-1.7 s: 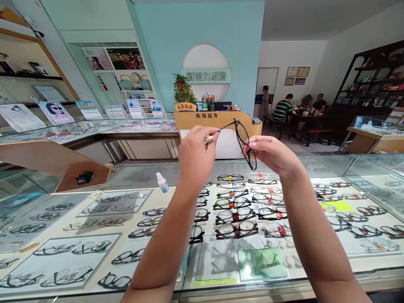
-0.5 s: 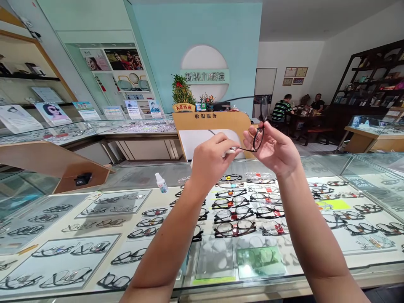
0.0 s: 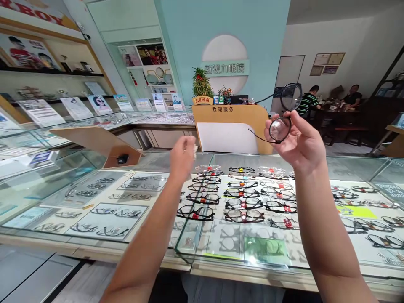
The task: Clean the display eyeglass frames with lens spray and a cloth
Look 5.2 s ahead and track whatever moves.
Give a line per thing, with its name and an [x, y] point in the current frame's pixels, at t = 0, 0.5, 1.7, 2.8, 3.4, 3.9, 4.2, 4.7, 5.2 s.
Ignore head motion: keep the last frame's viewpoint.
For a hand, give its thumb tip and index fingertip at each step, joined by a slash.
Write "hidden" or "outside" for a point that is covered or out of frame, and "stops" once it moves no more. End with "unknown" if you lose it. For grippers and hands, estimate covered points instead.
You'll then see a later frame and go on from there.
black round eyeglasses: [285, 114] [280, 116] [257, 131] [264, 126] [262, 128] [260, 128] [259, 129] [269, 124] [282, 119]
small white spray bottle: [181, 166] [180, 167] [227, 125] [240, 129] [183, 159] [182, 164] stops
beige cleaning cloth: [194, 150] hidden [227, 159] [228, 161] hidden hidden hidden [186, 145] [251, 148]
left hand: [191, 138]/[195, 141] [190, 168]/[183, 170] [210, 106]/[231, 141] [245, 127]/[240, 142] [188, 161]/[183, 165] [190, 167]/[182, 168] [187, 158]/[179, 167] [180, 134]/[179, 125] [257, 129]/[252, 129]
right hand: [290, 112]/[286, 117] [285, 115]/[282, 120] [258, 129]/[262, 134] [266, 121]/[264, 125] [263, 122]/[264, 125] [262, 123]/[265, 127] [261, 123]/[264, 127] [271, 117]/[273, 121] [286, 112]/[284, 117]

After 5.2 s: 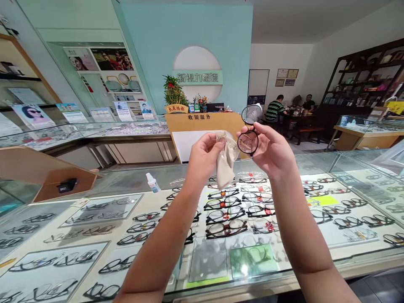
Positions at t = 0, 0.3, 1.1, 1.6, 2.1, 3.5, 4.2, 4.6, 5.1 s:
black round eyeglasses: [250, 128] [240, 133] [245, 129] [242, 131] [258, 123] [235, 134] stops
beige cleaning cloth: [225, 158] [219, 155] [226, 153] [224, 155] [241, 155] [227, 153] [228, 154] [226, 157] [230, 156]
left hand: [228, 138]/[225, 139] [217, 134]/[214, 138] [226, 142]/[225, 141] [219, 135]/[223, 140] [241, 167]/[243, 164] [233, 144]/[229, 146] [238, 150]/[238, 147] [233, 150]/[235, 150] [230, 145]/[237, 150]
right hand: [252, 121]/[252, 126] [242, 126]/[243, 132] [248, 124]/[248, 130] [244, 127]/[247, 133] [261, 118]/[262, 124] [233, 131]/[234, 137] [230, 132]/[234, 137] [228, 132]/[232, 141] [232, 132]/[235, 139]

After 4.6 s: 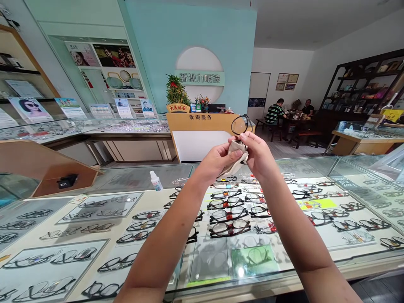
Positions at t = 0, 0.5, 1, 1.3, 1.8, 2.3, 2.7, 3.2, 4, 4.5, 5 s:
black round eyeglasses: [241, 137] [242, 135] [242, 135] [237, 135] [242, 135] [240, 137] [243, 135] [241, 135] [241, 133] [231, 144] [233, 148]
beige cleaning cloth: [235, 157] [239, 156] [240, 156] [236, 155] [238, 154] [234, 151] [240, 152] [233, 158] [233, 153] [217, 138] [221, 144]
left hand: [244, 150]/[243, 151] [240, 146]/[245, 151] [252, 154]/[248, 145] [246, 145]/[244, 145] [251, 149]/[248, 139] [240, 142]/[242, 140] [247, 152]/[245, 139] [237, 145]/[243, 149] [233, 135]/[243, 142] [208, 124]/[222, 129] [233, 150]/[229, 139]
right hand: [240, 133]/[241, 141] [244, 133]/[245, 140] [244, 131]/[244, 139] [239, 134]/[242, 143] [241, 141]/[247, 140] [242, 134]/[241, 144] [245, 130]/[243, 140] [243, 132]/[241, 144] [242, 131]/[241, 140] [231, 143]/[231, 151] [232, 145]/[235, 154]

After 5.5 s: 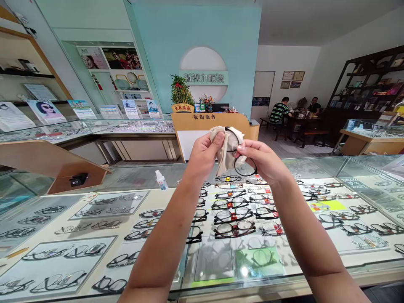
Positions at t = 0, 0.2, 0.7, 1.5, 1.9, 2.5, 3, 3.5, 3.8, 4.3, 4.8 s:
black round eyeglasses: [239, 151] [239, 151] [239, 151] [236, 149] [228, 157] [233, 154] [240, 143] [246, 139] [248, 143] [249, 148] [232, 127]
beige cleaning cloth: [225, 147] [227, 145] [227, 145] [227, 142] [220, 143] [225, 145] [213, 139] [214, 139] [214, 143] [216, 149] [196, 146]
left hand: [225, 133]/[229, 142] [235, 149]/[232, 138] [232, 135]/[232, 141] [230, 135]/[231, 138] [226, 131]/[224, 142] [234, 137]/[230, 138] [200, 119]/[206, 127] [209, 133]/[211, 132] [236, 147]/[224, 140] [244, 156]/[234, 127] [227, 138]/[201, 117]
right hand: [235, 148]/[237, 157] [237, 146]/[239, 155] [238, 146]/[239, 155] [236, 143]/[234, 152] [226, 153]/[222, 161] [231, 149]/[227, 158] [243, 140]/[239, 146] [248, 134]/[246, 144] [251, 136]/[250, 148] [251, 138]/[249, 149] [304, 117]/[281, 140]

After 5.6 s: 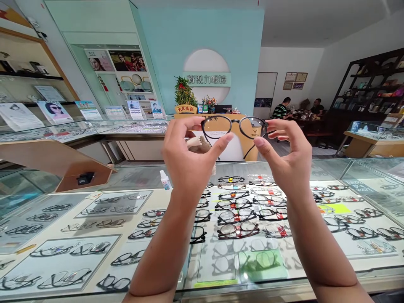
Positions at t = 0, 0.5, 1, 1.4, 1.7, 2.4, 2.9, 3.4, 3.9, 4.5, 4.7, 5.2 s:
black round eyeglasses: [235, 127] [239, 123] [238, 127] [239, 128] [238, 128] [243, 124] [244, 122] [244, 123] [241, 124] [241, 124] [240, 124] [242, 127]
beige cleaning cloth: [199, 146] [201, 148] [205, 147] [206, 147] [206, 147] [210, 147] [211, 148] [216, 151] [215, 151] [212, 149] stops
left hand: [228, 138]/[206, 121] [228, 137]/[209, 117] [234, 137]/[218, 121] [234, 137]/[218, 119] [235, 137]/[219, 118] [234, 134]/[217, 116] [235, 132]/[216, 111] [234, 136]/[215, 110] [234, 137]/[208, 110] [235, 135]/[211, 111] [235, 135]/[211, 112] [237, 137]/[214, 115]
right hand: [255, 139]/[264, 126] [258, 136]/[262, 121] [248, 141]/[252, 130] [247, 141]/[252, 130] [247, 140]/[252, 131] [252, 137]/[270, 122] [254, 138]/[275, 114] [254, 139]/[278, 108] [251, 139]/[274, 112] [252, 139]/[276, 112] [255, 139]/[273, 111] [274, 126]/[270, 125]

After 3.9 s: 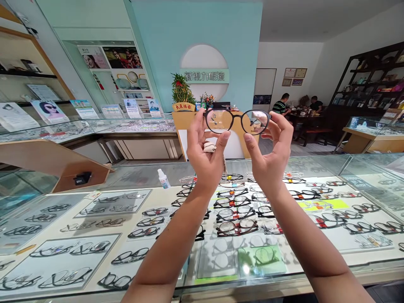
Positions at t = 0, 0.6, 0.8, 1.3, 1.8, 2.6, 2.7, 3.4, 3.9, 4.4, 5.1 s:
black round eyeglasses: [237, 120] [237, 120] [236, 121] [239, 124] [241, 124] [247, 119] [245, 123] [241, 127] [288, 146] [304, 184] [300, 185]
beige cleaning cloth: [210, 149] [208, 146] [207, 147] [208, 147] [210, 147] [217, 165] [217, 166] [219, 169] stops
left hand: [230, 134]/[203, 107] [231, 132]/[206, 107] [231, 132]/[206, 108] [233, 135]/[210, 112] [237, 134]/[212, 111] [230, 125]/[232, 127] [234, 127]/[241, 134] [237, 132]/[247, 147] [242, 130]/[237, 139] [238, 125]/[235, 138] [241, 132]/[237, 139]
right hand: [248, 136]/[271, 107] [248, 136]/[273, 108] [251, 136]/[270, 107] [271, 123]/[267, 121] [273, 121]/[271, 123] [250, 134]/[250, 128] [248, 137]/[245, 132] [244, 144]/[241, 144] [291, 164]/[292, 159] [303, 183]/[301, 185] [299, 181]/[299, 185]

